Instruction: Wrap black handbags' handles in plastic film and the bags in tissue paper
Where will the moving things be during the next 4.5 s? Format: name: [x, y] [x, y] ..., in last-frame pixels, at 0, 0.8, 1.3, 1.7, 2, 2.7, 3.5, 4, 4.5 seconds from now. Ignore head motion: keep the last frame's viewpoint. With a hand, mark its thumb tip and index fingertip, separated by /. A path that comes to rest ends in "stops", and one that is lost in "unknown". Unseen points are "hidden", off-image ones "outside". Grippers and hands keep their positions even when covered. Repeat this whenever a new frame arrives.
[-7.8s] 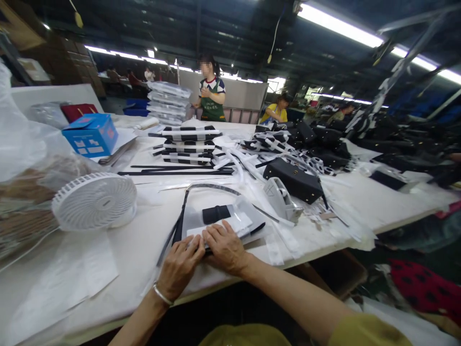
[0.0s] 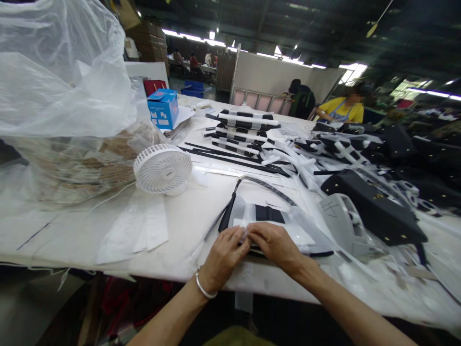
strip of clear tape: [243, 300] [243, 300] [243, 300] [243, 300] [243, 278] [243, 235] [247, 229] [255, 223] [255, 223]
left hand: [244, 246]/[252, 238] [241, 247]/[252, 238] [241, 248]/[253, 239] [240, 250]/[253, 241] [243, 251]/[252, 242] [246, 252]/[239, 227] [245, 246]/[251, 240] [254, 257]/[260, 245] [244, 258]/[257, 244]

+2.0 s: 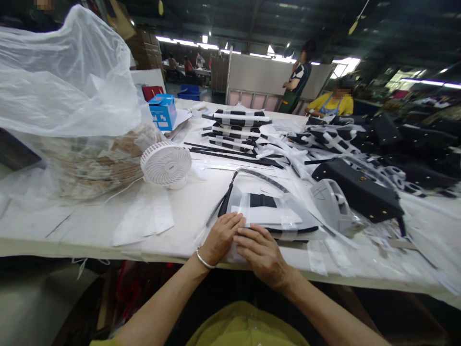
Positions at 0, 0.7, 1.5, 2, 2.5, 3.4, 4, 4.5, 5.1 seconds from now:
strip of clear tape: [238, 248] [238, 216] [242, 211] [248, 205] [248, 205] [248, 205] hidden hidden hidden
strip of clear tape: hidden hidden hidden hidden [349, 210] [291, 219] [242, 227] [242, 230] [242, 224]
left hand: [239, 230]/[247, 222] [242, 231]/[234, 209] [240, 225]/[245, 219] [248, 233]/[253, 223] [240, 235]/[251, 224] stops
right hand: [243, 249]/[235, 251] [241, 216]/[245, 223] [246, 217]/[250, 219] [266, 199]/[267, 200] [356, 205]/[352, 213] unknown

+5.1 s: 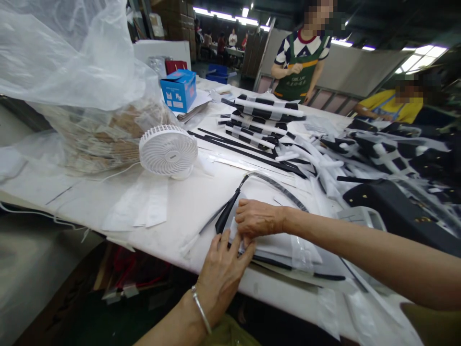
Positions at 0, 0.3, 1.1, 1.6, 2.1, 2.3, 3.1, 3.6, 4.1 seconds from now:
black handbag wrapped in tissue: [274, 240] [274, 240] [274, 240] [274, 240] [274, 240] [274, 240] [274, 240] [272, 237] [252, 236]
strip of clear tape: [241, 240] [247, 240] [256, 249] stops
left hand: [238, 258]/[255, 243] [236, 256]/[254, 242] [240, 261]/[255, 240] [258, 270]/[256, 234] [272, 253]/[270, 220] [273, 254]/[270, 216] [247, 268]/[255, 228] [234, 249]/[254, 228] [223, 278]/[234, 227]
right hand: [239, 242]/[248, 231] [242, 230]/[240, 209] [244, 234]/[249, 198] [312, 223]/[305, 206] [274, 251]/[277, 227] [279, 251]/[283, 225] [288, 274]/[295, 240] [292, 270]/[292, 240] [275, 239]/[287, 211]

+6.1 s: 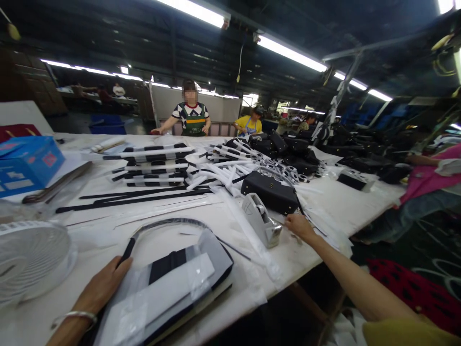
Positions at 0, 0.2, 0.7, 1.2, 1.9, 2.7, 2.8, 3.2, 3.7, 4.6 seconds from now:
brown hang tag with string: [294, 234] [303, 226] [207, 291] [170, 336] outside [168, 272] [167, 269] [161, 265] [111, 265] [97, 269]
right hand: [286, 223]/[285, 226] [290, 208]/[292, 211] [222, 232]/[231, 228] [174, 302]/[188, 294] [164, 290]/[172, 298] [136, 263]/[137, 263] [133, 267]/[134, 266] [130, 267]/[130, 268] [107, 259]/[113, 256] [103, 277]/[102, 268]

